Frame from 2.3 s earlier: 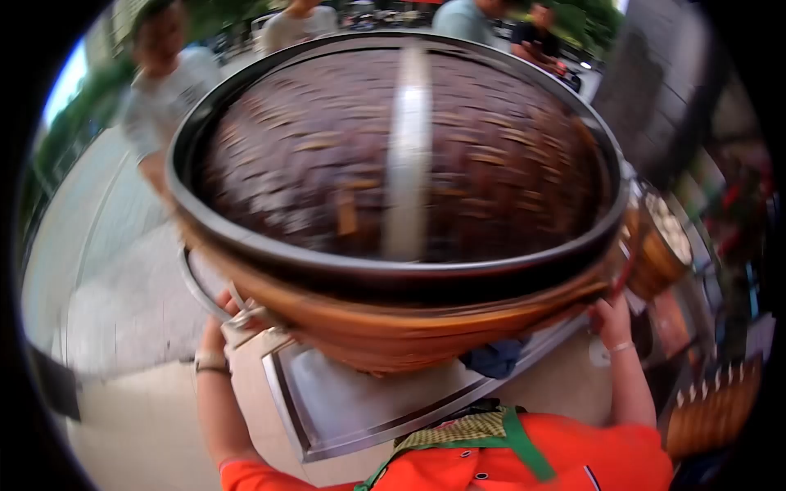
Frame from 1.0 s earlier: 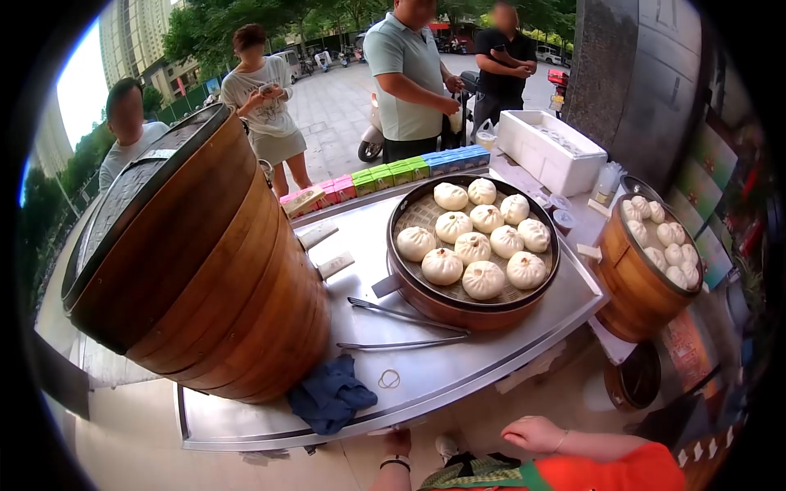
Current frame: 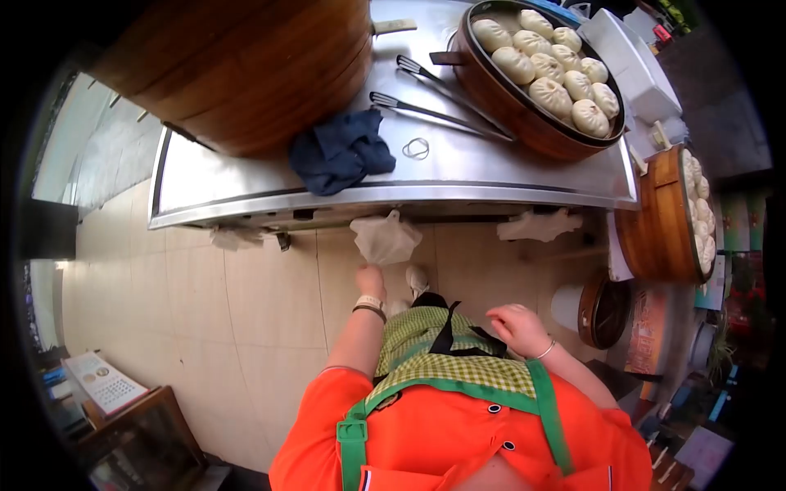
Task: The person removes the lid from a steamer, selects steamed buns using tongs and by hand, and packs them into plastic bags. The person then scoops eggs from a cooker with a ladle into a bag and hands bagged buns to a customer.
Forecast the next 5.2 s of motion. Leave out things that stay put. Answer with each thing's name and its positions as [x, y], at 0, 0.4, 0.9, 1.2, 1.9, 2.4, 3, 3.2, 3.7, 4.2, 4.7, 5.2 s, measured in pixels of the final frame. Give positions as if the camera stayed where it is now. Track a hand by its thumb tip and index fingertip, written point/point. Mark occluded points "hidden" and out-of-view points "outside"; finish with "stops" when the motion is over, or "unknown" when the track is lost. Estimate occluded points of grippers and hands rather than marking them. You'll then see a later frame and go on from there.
steamer tray of round pleated buns: [695, 211] [695, 211] [695, 211] [695, 211] [695, 211] [695, 211] [688, 213] [685, 211] [643, 99] [570, 58] [592, 52] [592, 52]
clear plastic bag: [384, 239] [382, 287] [437, 290] [514, 269] [691, 240] [692, 211] [710, 281] [708, 276] [717, 175] [673, 93] [699, 163] [711, 255]
left hand: [376, 260]/[379, 261] [379, 307]/[379, 313] [420, 321]/[416, 320] [518, 292]/[515, 293] [688, 242]/[686, 243] [684, 207]/[681, 204] [657, 135]/[664, 130] [660, 132]/[662, 131] [559, 16]/[562, 14] [439, 16]/[443, 13] [698, 125]/[703, 102] [716, 222]/[714, 230]
right hand: [494, 323]/[492, 316] [417, 279]/[418, 277] [447, 313]/[457, 312] [519, 306]/[533, 302] [689, 259]/[690, 262] [702, 213]/[701, 215] [707, 290]/[707, 286] [705, 288]/[705, 283] [699, 150]/[695, 146] [643, 78]/[640, 78] [719, 154]/[717, 157] [708, 263]/[703, 274]

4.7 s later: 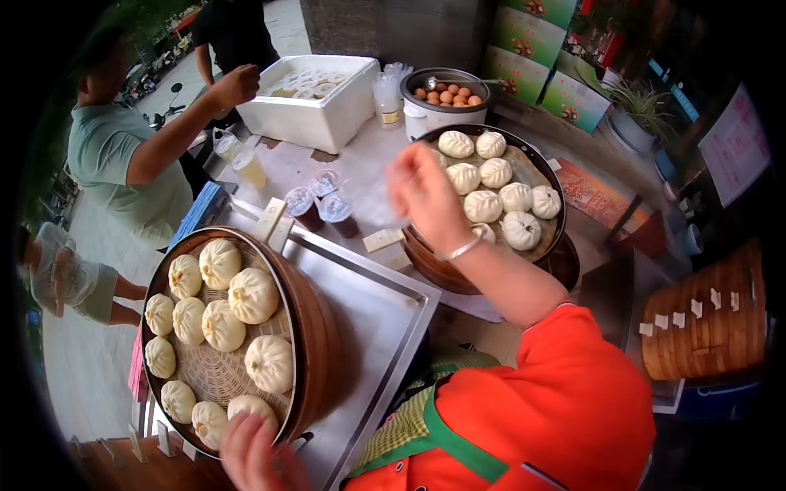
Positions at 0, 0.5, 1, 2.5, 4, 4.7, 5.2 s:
metal tongs: [277, 457] [277, 457] [277, 457] [277, 457] [277, 457] [277, 457] [233, 475]
clear plastic bag: [406, 200] [528, 303] [487, 203] [478, 188] [440, 178] outside outside
leaf-shaped steamed bun: [483, 205] [483, 205] [489, 209] [475, 190] [433, 187] outside outside
white steamed bun: [516, 196] [516, 196] [512, 199] [500, 188] [460, 177] [287, 482] outside
left hand: [284, 437]/[239, 415] [506, 259]/[515, 270] [484, 219]/[484, 192] [486, 181]/[475, 176] [420, 172]/[431, 174] outside outside
right hand: [395, 172]/[401, 178] [556, 265]/[562, 286] [519, 201]/[501, 188] [510, 182]/[491, 170] [473, 154]/[467, 160] [292, 479]/[283, 475] [261, 470]/[239, 463]

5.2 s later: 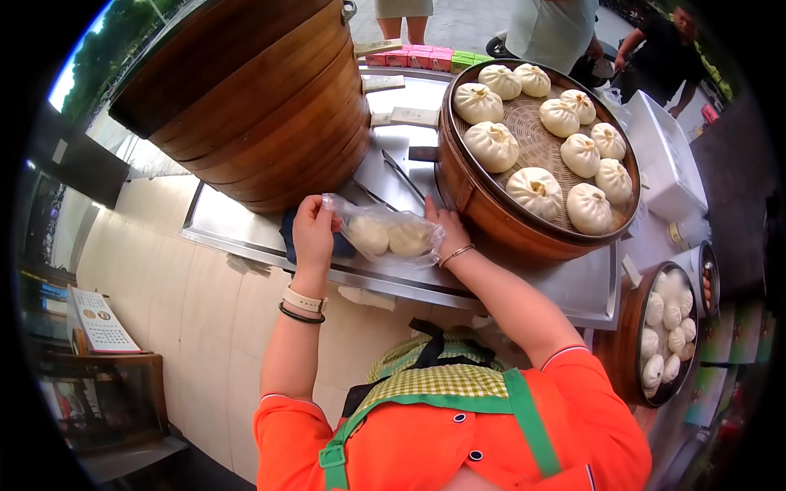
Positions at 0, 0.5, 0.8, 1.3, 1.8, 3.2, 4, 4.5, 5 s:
steamer tray of leaf-shaped buns: [663, 331] [663, 331] [663, 331] [663, 331] [663, 331] [651, 319] [661, 221] [665, 216] [682, 236]
metal tongs: [399, 190] [596, 286] [680, 386] [678, 391] [680, 368] [711, 373] [746, 237] [742, 225] [624, 389]
clear plastic bag: [387, 233] [491, 326] stops
leaf-shaped steamed bun: [367, 234] [459, 321] stops
white steamed bun: [409, 238] [506, 332] stops
round pleated bun: [660, 369] [660, 369] [660, 369] [669, 358] [670, 339] [688, 225] stops
left hand: [326, 201]/[331, 204] [332, 205]/[323, 179] [456, 202]/[432, 169] [581, 259]/[598, 236] [595, 293]/[617, 274] [636, 248]/[636, 245] [587, 165]/[595, 154] [590, 160]/[592, 151] [533, 411]/[532, 406]
right hand: [434, 229]/[432, 200] [579, 339]/[609, 318] [651, 409]/[659, 421] [657, 412]/[654, 419] [660, 397]/[667, 400] [692, 369]/[689, 372] [724, 236]/[721, 239] [716, 242]/[716, 243] [634, 408]/[643, 370]

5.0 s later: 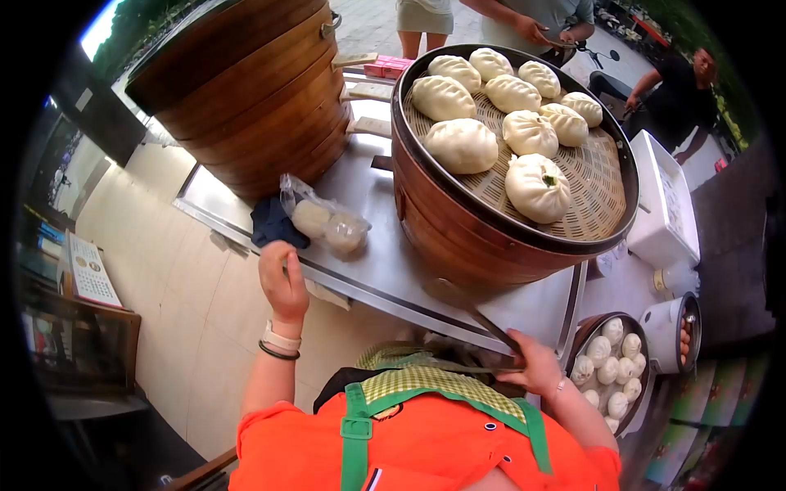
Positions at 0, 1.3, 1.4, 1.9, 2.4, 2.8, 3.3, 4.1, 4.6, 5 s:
metal tongs: [473, 334] [406, 263] stops
clear plastic bag: hidden [305, 305] [301, 319] [432, 369] [505, 381] [527, 385] [544, 404] [582, 441] [594, 441] [586, 420]
left hand: [295, 251]/[295, 245] [297, 321]/[298, 325] [307, 324]/[308, 327] [426, 381]/[424, 383] [496, 381]/[488, 380] [521, 378]/[523, 368] [542, 394]/[541, 397] [570, 440]/[571, 439] [603, 430]/[595, 437] [579, 425]/[572, 423]
right hand: [499, 376]/[514, 328] [405, 372]/[408, 349] [396, 369]/[398, 357] [448, 382]/[441, 377] [511, 390]/[504, 394] [523, 392]/[522, 394] [540, 406]/[536, 413] [601, 435]/[599, 435] [606, 434]/[602, 436] [592, 430]/[592, 418]

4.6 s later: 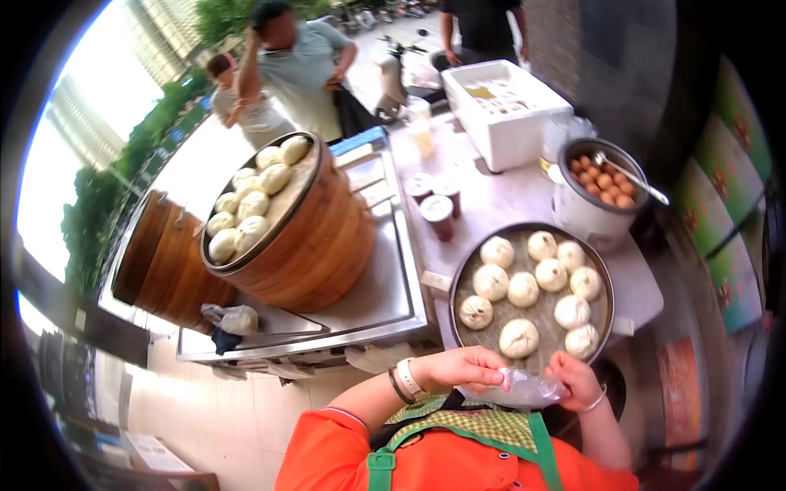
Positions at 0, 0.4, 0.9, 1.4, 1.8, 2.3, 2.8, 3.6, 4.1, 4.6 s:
clear plastic bag: [522, 389] [516, 371] [520, 306] [514, 332] [519, 312] [524, 302] [409, 318] [233, 291] stops
round steamed bun: [518, 338] [518, 338] [529, 327] [504, 335] [502, 312] [507, 304] [405, 320] [243, 293] [251, 293] [254, 289]
round steamed bun: [523, 290] [523, 290] [518, 277] [529, 328] [531, 305] [537, 302] [440, 316] [250, 283] [263, 282] [268, 278]
left hand: [497, 377]/[500, 388] [497, 380]/[490, 381] [520, 330]/[520, 311] [500, 343]/[512, 319] [505, 310]/[498, 305] [491, 276]/[492, 282] [331, 290]/[337, 293] [203, 297]/[201, 291] [210, 298]/[213, 297] [273, 375]/[276, 373]
right hand: [556, 369]/[554, 373] [543, 372]/[536, 359] [520, 290]/[510, 274] [537, 334]/[527, 313] [541, 302]/[541, 305] [565, 296]/[564, 291] [398, 293]/[396, 290] [225, 297]/[223, 289] [241, 311]/[237, 300] [293, 371]/[297, 374]

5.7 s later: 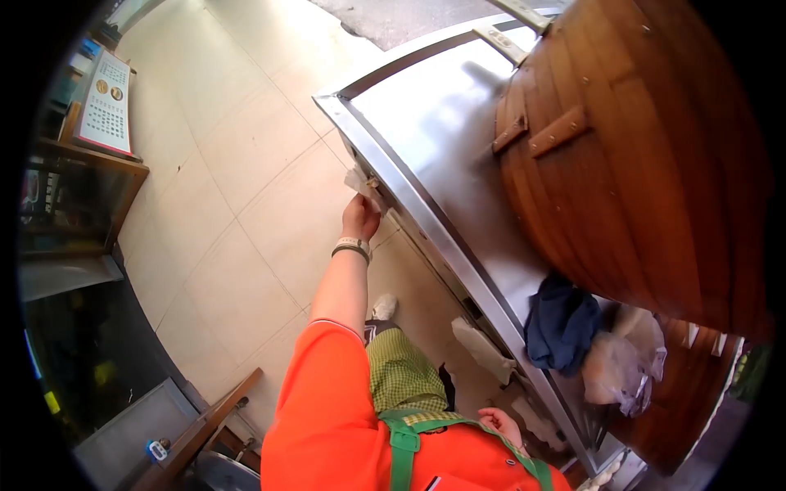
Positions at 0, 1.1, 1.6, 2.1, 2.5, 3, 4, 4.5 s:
clear plastic bag: [365, 187] [355, 203] [357, 200] [368, 224] [346, 227] [353, 350] outside outside
left hand: [362, 195]/[367, 192] [350, 209]/[350, 220] [351, 212]/[351, 225] [352, 244]/[356, 255] [316, 261]/[314, 272] [309, 354]/[341, 340] outside outside
right hand: [484, 422]/[482, 413] [456, 417]/[456, 409] [404, 321]/[416, 324] [352, 259]/[368, 267] [381, 266]/[388, 261] [408, 327]/[398, 313] outside outside

